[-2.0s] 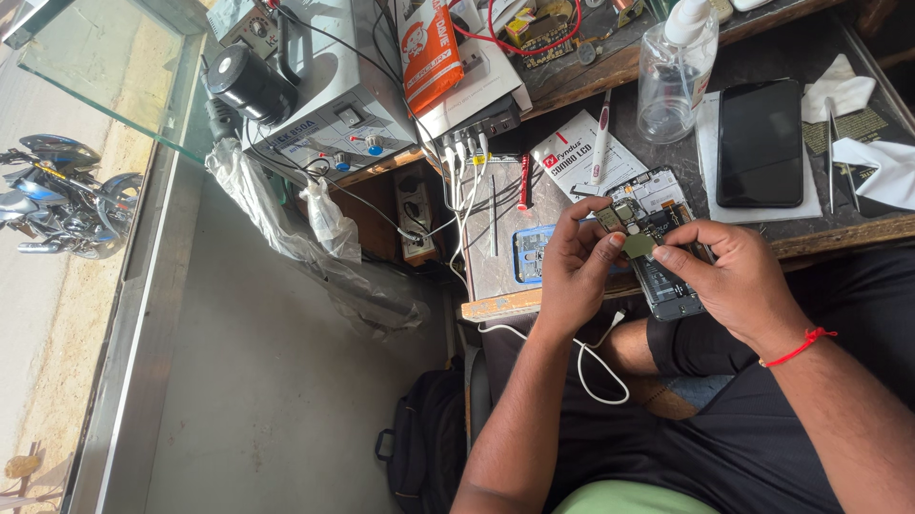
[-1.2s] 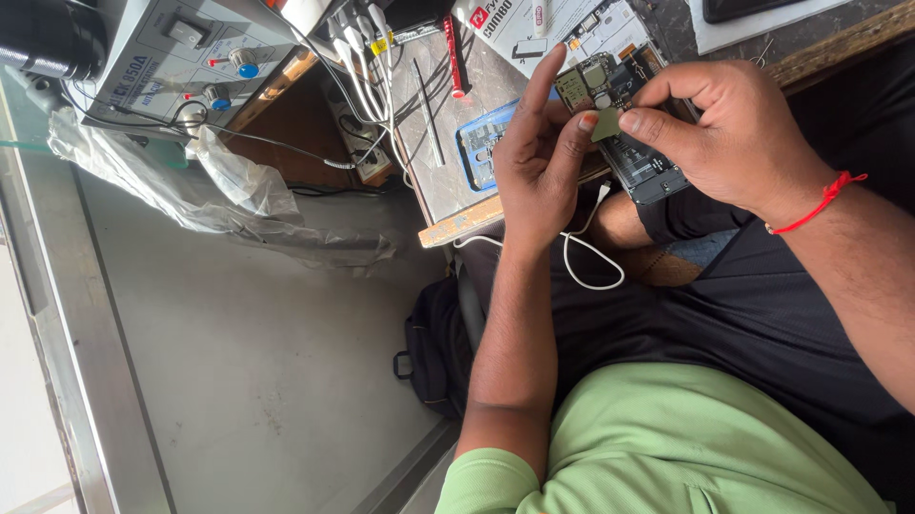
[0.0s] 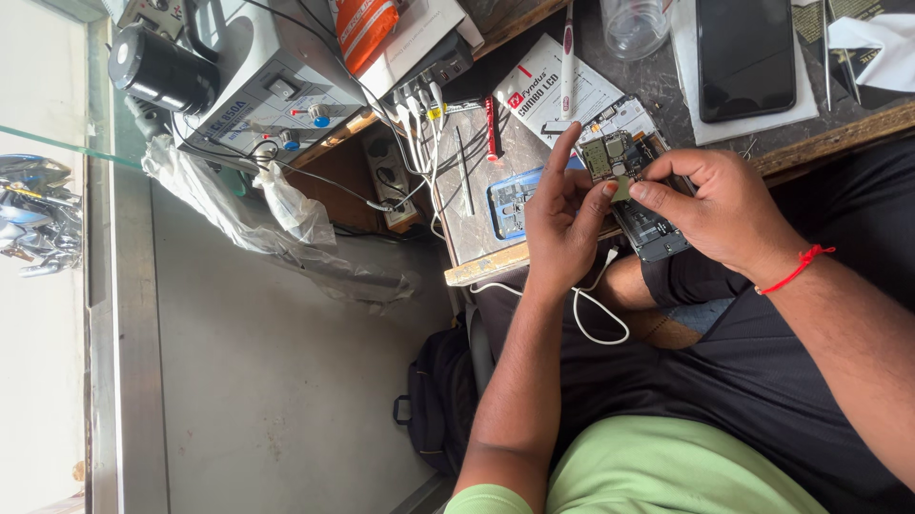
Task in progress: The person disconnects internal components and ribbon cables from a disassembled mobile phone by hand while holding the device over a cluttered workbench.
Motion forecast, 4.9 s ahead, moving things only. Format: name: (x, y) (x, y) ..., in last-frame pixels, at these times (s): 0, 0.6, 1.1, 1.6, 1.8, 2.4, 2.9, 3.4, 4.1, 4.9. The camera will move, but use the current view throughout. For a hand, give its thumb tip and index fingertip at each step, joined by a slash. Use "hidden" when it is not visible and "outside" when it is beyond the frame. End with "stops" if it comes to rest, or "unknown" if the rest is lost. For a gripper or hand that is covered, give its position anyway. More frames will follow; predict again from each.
disassembled phone body with battery: (642, 177) (640, 178) (645, 166) (644, 171) (644, 174) (642, 174) (643, 186) (631, 188) stops
phone motherboard: (612, 160) (608, 159) (607, 168) (626, 198) (631, 203) (602, 172) (581, 125) (600, 144) (598, 152) (596, 140)
left hand: (611, 186)/(573, 128) (607, 184)/(580, 132) (601, 182)/(582, 154) (641, 233)/(635, 170) (648, 242)/(639, 175) (611, 189)/(590, 173) (564, 153)/(548, 135) (568, 157)/(563, 143) (562, 162)/(564, 144) (565, 163)/(561, 136)
right hand: (635, 192)/(637, 195) (637, 193)/(633, 188) (653, 174)/(647, 172) (659, 169)/(647, 175) (658, 175)/(643, 179) (648, 180)/(638, 181) (643, 188)/(640, 141) (636, 194)/(653, 90) (630, 201)/(619, 128) (635, 191)/(631, 113)

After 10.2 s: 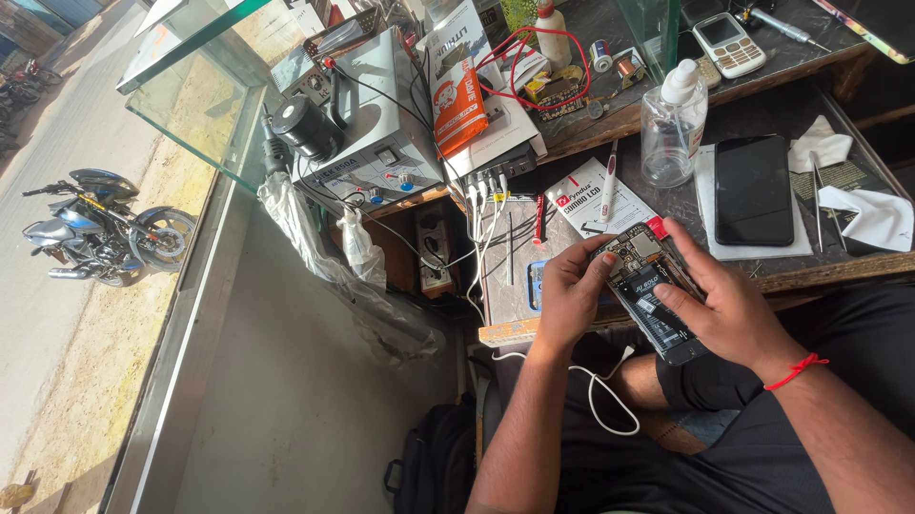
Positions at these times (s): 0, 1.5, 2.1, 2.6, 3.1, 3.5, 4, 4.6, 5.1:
disassembled phone body with battery: (659, 293) (638, 282) (642, 287) (648, 305) (656, 318) (656, 318) (658, 318) (662, 319) (653, 307)
phone motherboard: (633, 251) (603, 242) (608, 246) (630, 262) (640, 270) (643, 274) (647, 276) (651, 279) (637, 263)
left hand: (611, 255)/(617, 239) (597, 248)/(596, 225) (602, 252)/(602, 226) (625, 269)/(630, 241) (640, 284)/(645, 252) (643, 288)/(648, 254) (647, 288)/(653, 257) (653, 292)/(657, 257) (636, 273)/(642, 243)
right hand: (659, 287)/(667, 222) (689, 269)/(663, 264) (679, 282)/(660, 260) (675, 283)/(657, 274) (677, 276)/(662, 275) (678, 275)/(663, 271) (686, 276)/(668, 269) (684, 278)/(673, 272) (666, 266)/(651, 275)

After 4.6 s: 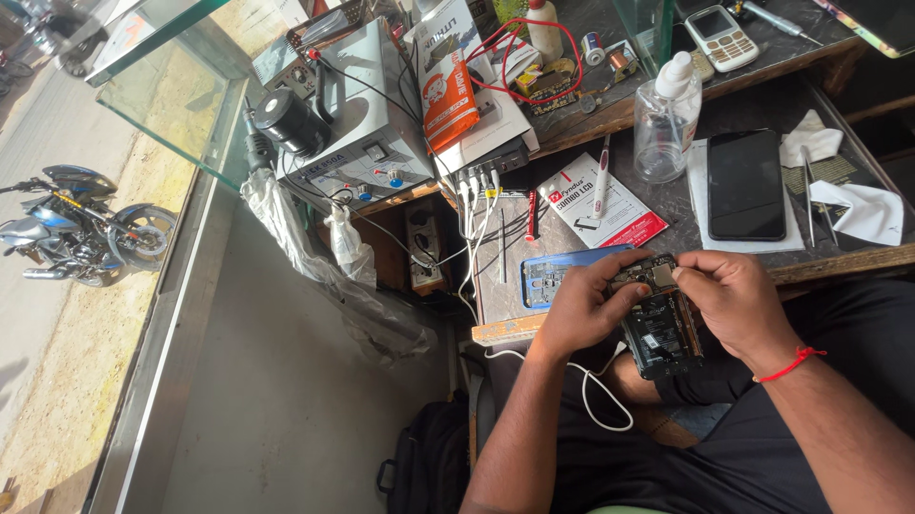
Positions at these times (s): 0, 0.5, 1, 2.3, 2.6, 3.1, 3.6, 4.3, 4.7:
disassembled phone body with battery: (656, 316) (647, 303) (647, 286) (638, 280) (633, 286) (630, 290) (631, 286) (630, 295) (631, 295)
phone motherboard: (645, 276) (630, 260) (635, 240) (650, 240) (641, 248) (636, 250) (641, 246) (635, 252) (636, 251)
left hand: (648, 289)/(651, 253) (630, 269)/(635, 239) (596, 247)/(611, 217) (617, 260)/(628, 256) (612, 260)/(621, 263) (608, 262)/(614, 269) stops
right hand: (676, 273)/(665, 268) (660, 262)/(645, 272) (667, 248)/(650, 264) (671, 265)/(653, 269) (661, 273)/(647, 274) stops

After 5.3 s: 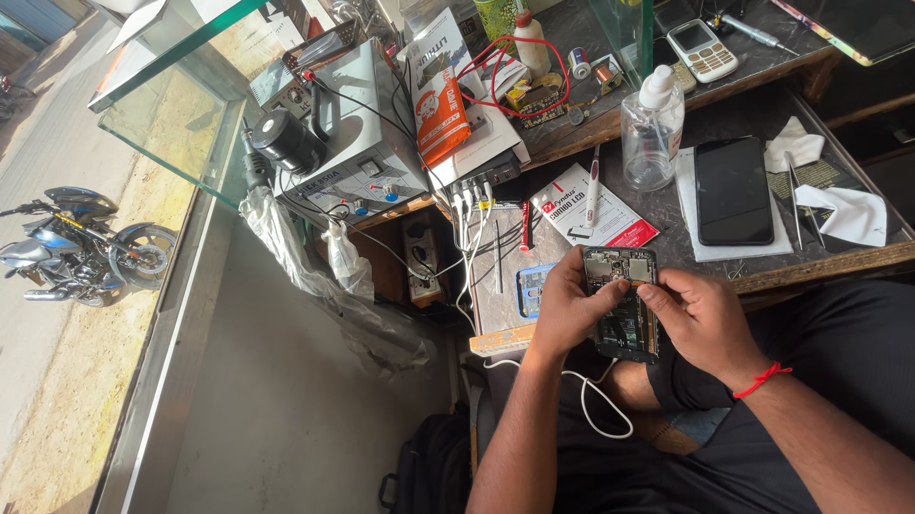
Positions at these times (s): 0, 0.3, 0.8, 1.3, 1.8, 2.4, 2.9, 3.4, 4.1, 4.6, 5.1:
disassembled phone body with battery: (622, 304) (621, 306) (621, 308) (625, 307) (627, 306) (627, 307) (635, 308) (643, 309) (631, 304) (647, 304) (637, 309)
left hand: (624, 285)/(616, 262) (622, 286)/(617, 265) (622, 285)/(609, 245) (627, 284)/(600, 230) (631, 282)/(602, 231) (633, 286)/(602, 233) (630, 286)/(607, 231) (632, 294)/(611, 231) (614, 281)/(589, 229) (631, 282)/(605, 234) (625, 289)/(596, 234)
right hand: (641, 290)/(638, 292) (641, 292)/(636, 290) (641, 291)/(634, 291) (643, 289)/(636, 288) (645, 289)/(639, 291) (645, 289)/(640, 294) (652, 287)/(641, 292) (650, 283)/(648, 295) (805, 83)/(896, 30) unknown

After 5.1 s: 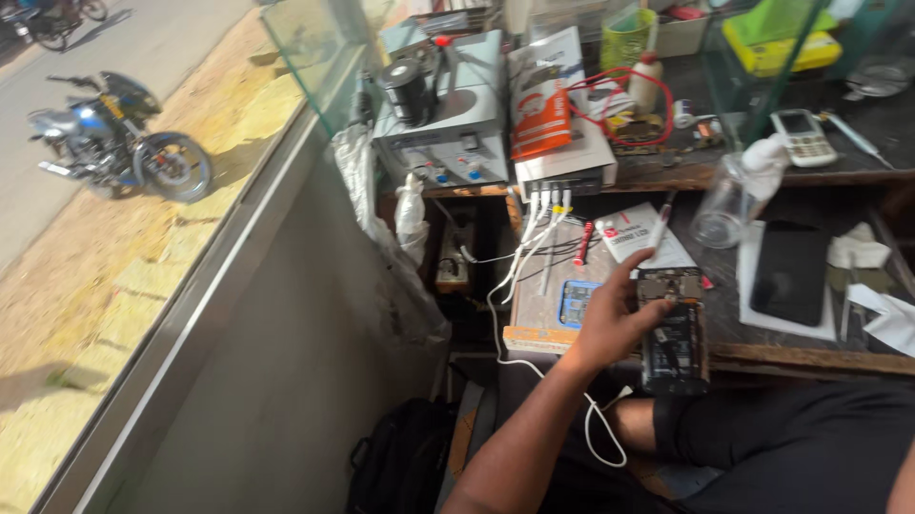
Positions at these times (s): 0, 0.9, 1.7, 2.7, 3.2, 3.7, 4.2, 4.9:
smartphone in colorful case: hidden outside outside (912, 258) outside outside outside outside

